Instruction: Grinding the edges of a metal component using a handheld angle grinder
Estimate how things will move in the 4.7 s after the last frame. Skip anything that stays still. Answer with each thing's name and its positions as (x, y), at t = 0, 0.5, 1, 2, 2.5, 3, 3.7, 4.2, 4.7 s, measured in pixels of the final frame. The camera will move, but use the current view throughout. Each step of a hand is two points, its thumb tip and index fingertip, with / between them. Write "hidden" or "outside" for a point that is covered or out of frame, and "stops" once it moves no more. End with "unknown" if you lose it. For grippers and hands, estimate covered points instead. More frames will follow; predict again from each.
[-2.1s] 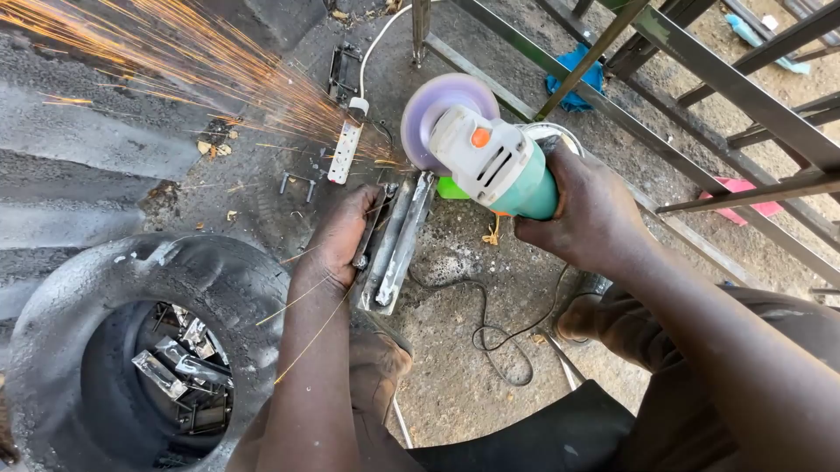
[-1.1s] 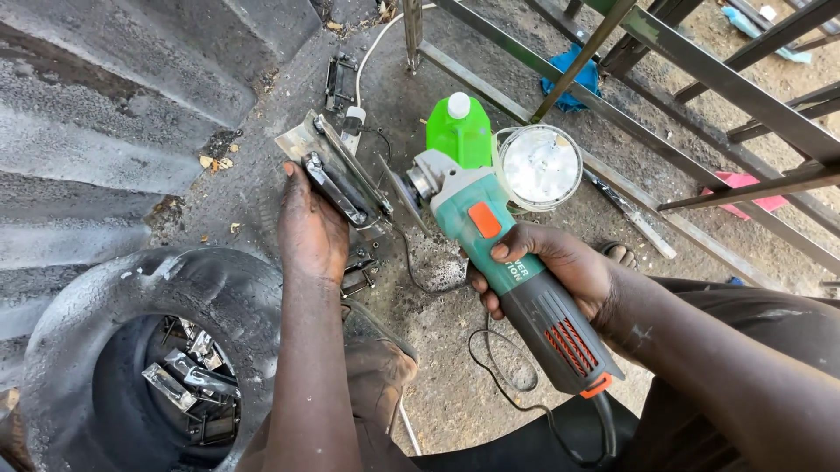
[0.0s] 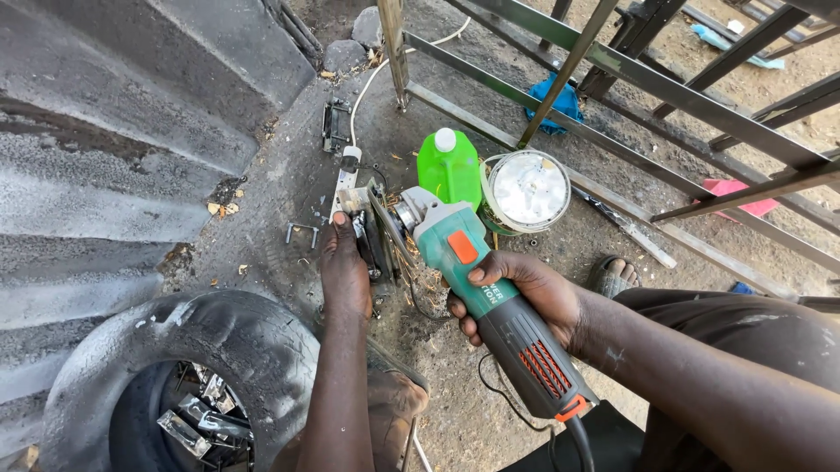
teal and black angle grinder: (480, 278) (478, 278) (492, 262) (479, 275) (482, 255) (483, 294) (475, 308) (474, 306) (474, 296)
welded metal latch plate: (370, 233) (377, 236) (367, 225) (360, 234) (362, 241) (309, 226) (312, 218) (326, 219) (306, 219)
left hand: (337, 222)/(346, 209) (347, 222)/(351, 213) (317, 218)/(344, 208) (321, 210)/(347, 211) (323, 209)/(348, 208) (224, 224)/(265, 199) (240, 221)/(272, 198) (264, 214)/(298, 186) (234, 236)/(251, 217)
right hand: (471, 281)/(450, 295) (463, 278)/(448, 295) (482, 261)/(449, 276) (465, 303)/(450, 261) (462, 283)/(458, 237) (464, 301)/(453, 287) (460, 316)/(448, 314) (460, 314)/(445, 315) (455, 319)/(452, 284)

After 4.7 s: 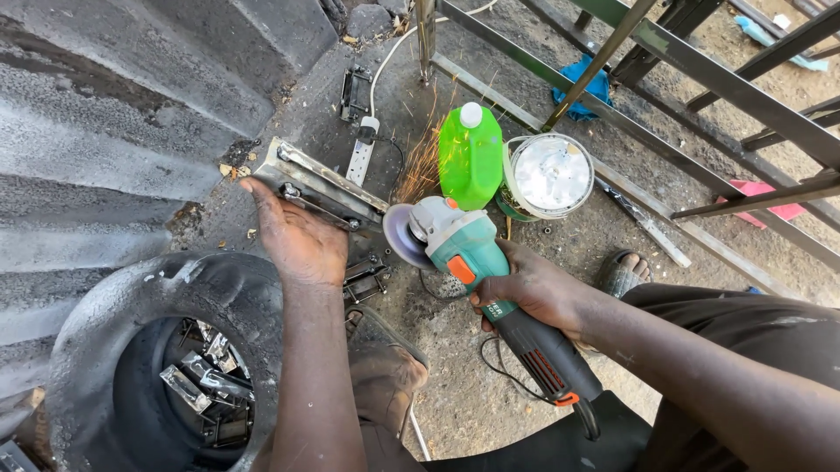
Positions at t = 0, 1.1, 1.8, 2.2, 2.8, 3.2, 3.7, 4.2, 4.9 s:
teal and black angle grinder: (488, 278) (504, 258) (511, 238) (502, 259) (495, 266) (496, 273) (496, 273) (495, 273) (523, 235)
welded metal latch plate: (322, 187) (351, 199) (372, 209) (368, 211) (373, 220) (343, 203) (345, 205) (346, 206) (332, 233)
left hand: (248, 198)/(265, 180) (297, 167)/(333, 171) (317, 172)/(354, 179) (323, 172)/(355, 176) (341, 177)/(357, 182) (308, 169)/(334, 192) (311, 174)/(337, 184) (310, 176)/(338, 182) (296, 181)/(323, 216)
right hand: (469, 299)/(466, 264) (488, 291)/(470, 241) (497, 262)/(482, 221) (485, 285)/(468, 245) (481, 299)/(461, 248) (487, 312)/(461, 268) (490, 318)/(463, 274) (491, 319)/(465, 269) (511, 250)/(495, 221)

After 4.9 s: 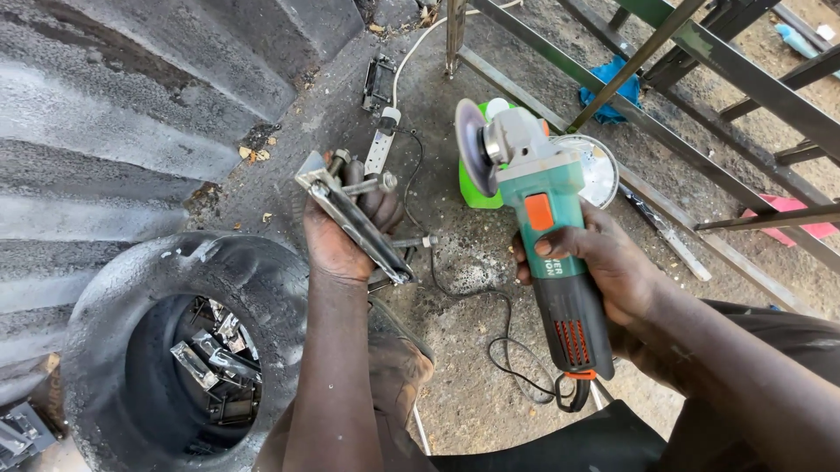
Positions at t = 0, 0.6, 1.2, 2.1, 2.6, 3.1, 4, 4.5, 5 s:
teal and black angle grinder: (549, 236) (568, 218) (555, 222) (525, 251) (535, 244) (530, 248) (521, 255) stops
welded metal latch plate: (354, 220) (381, 216) (392, 180) (396, 188) (431, 206) (424, 210) (415, 212) (411, 214) (413, 219)
left hand: (323, 165)/(347, 202) (353, 176)/(370, 189) (359, 160)/(379, 165) (354, 158)/(377, 159) (379, 175)/(408, 190) (393, 181)/(411, 180) (379, 174)/(392, 177) (383, 176)/(391, 178) (385, 183)/(394, 190)
right hand: (536, 250)/(519, 220) (550, 219)/(538, 200) (542, 238)/(530, 216) (509, 282)/(499, 241) (514, 259)/(510, 228) (508, 267)/(508, 232) (499, 277)/(499, 239) stops

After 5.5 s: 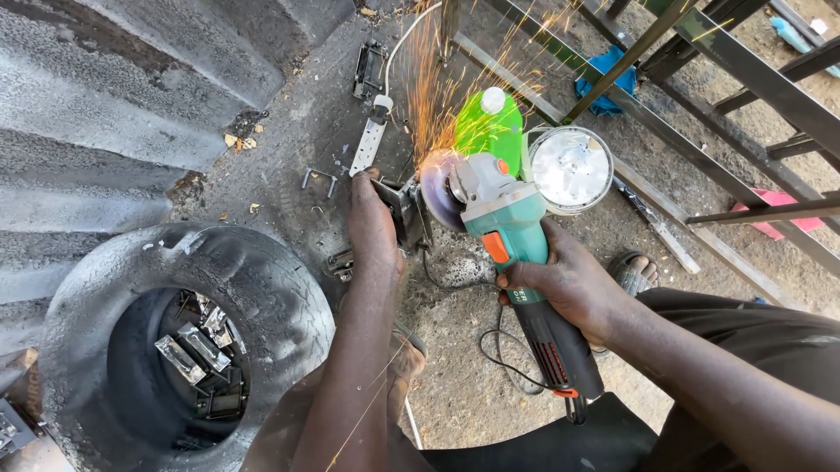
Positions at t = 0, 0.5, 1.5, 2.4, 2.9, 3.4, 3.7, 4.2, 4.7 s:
welded metal latch plate: (404, 212) (401, 210) (398, 207) (391, 214) (405, 222) (385, 208) (381, 208) (386, 210) (389, 214)
left hand: (373, 170)/(384, 179) (372, 169)/(389, 182) (370, 173)/(380, 181) (369, 171)/(375, 165) (382, 164)/(391, 174) (361, 161)/(367, 159) (357, 160)/(369, 156) (360, 161)/(372, 165) (363, 161)/(381, 173)
right hand: (497, 283)/(497, 242) (497, 281)/(494, 238) (500, 284)/(496, 230) (504, 296)/(495, 249) (509, 297)/(496, 252) (502, 300)/(489, 255) (501, 301)/(488, 254) (502, 300)/(488, 252) (513, 299)/(497, 257)

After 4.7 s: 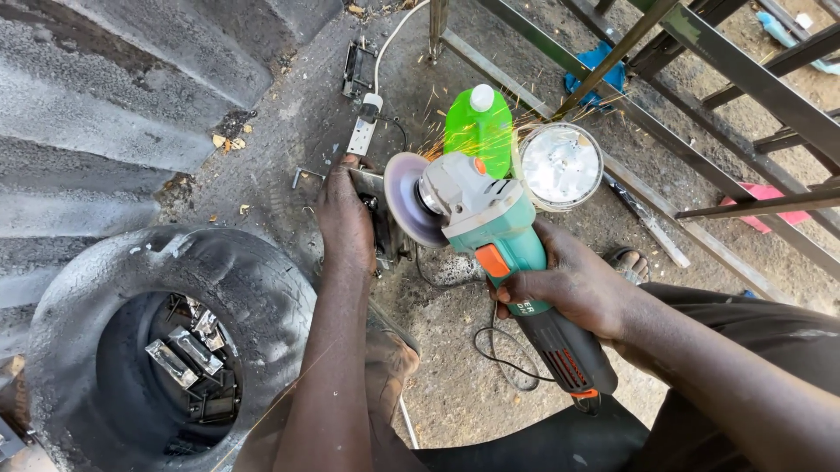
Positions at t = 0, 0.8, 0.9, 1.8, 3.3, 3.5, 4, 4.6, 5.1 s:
teal and black angle grinder: (517, 258) (514, 263) (512, 263) (529, 266) (522, 263) (524, 249) (515, 249) (523, 240) (556, 205)
welded metal latch plate: (378, 214) (376, 214) (376, 214) (382, 213) (378, 217) (379, 214) (378, 213) (349, 204) (400, 176)
left hand: (351, 160)/(369, 172) (355, 161)/(370, 172) (355, 165)/(371, 177) (348, 161)/(367, 171) (357, 164)/(375, 175) (355, 158)/(370, 171) (338, 153)/(356, 167) (268, 171)/(315, 160) (377, 156)/(374, 157)
right hand: (503, 297)/(487, 255) (494, 308)/(475, 264) (494, 304)/(477, 262) (519, 283)/(482, 267) (514, 290)/(482, 256) (512, 289)/(487, 242) (504, 287)/(487, 237) (505, 262)/(500, 224) (536, 222)/(531, 199)

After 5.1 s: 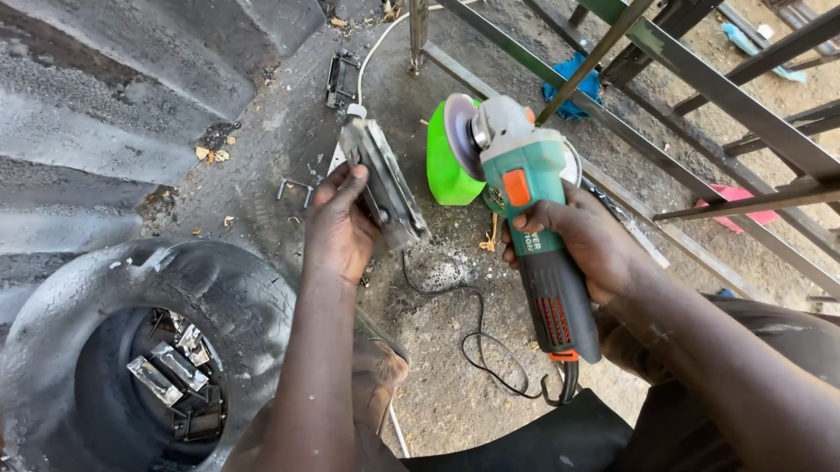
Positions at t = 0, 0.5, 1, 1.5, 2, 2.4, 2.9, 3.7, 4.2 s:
teal and black angle grinder: (535, 210) (534, 207) (513, 219) (495, 228) (490, 237) (474, 262) (505, 212) (514, 200) (524, 186)
welded metal latch plate: (383, 184) (376, 185) (353, 184) (379, 186) (358, 182) (332, 171) (344, 184) (427, 223) (438, 213)
left hand: (360, 165)/(357, 165) (362, 162)/(371, 175) (340, 162)/(345, 165) (369, 159)/(379, 159) (316, 144)/(337, 140) (327, 157)/(321, 146) (317, 158)/(326, 156) (379, 176)/(398, 177) (386, 163)/(422, 162)
right hand: (517, 226)/(511, 205) (514, 225)/(512, 200) (494, 249)/(497, 200) (485, 269)/(506, 218) (483, 282)/(500, 230) (480, 305)/(485, 250) (497, 261)/(510, 211) (501, 241)/(531, 191) (507, 227)/(539, 180)

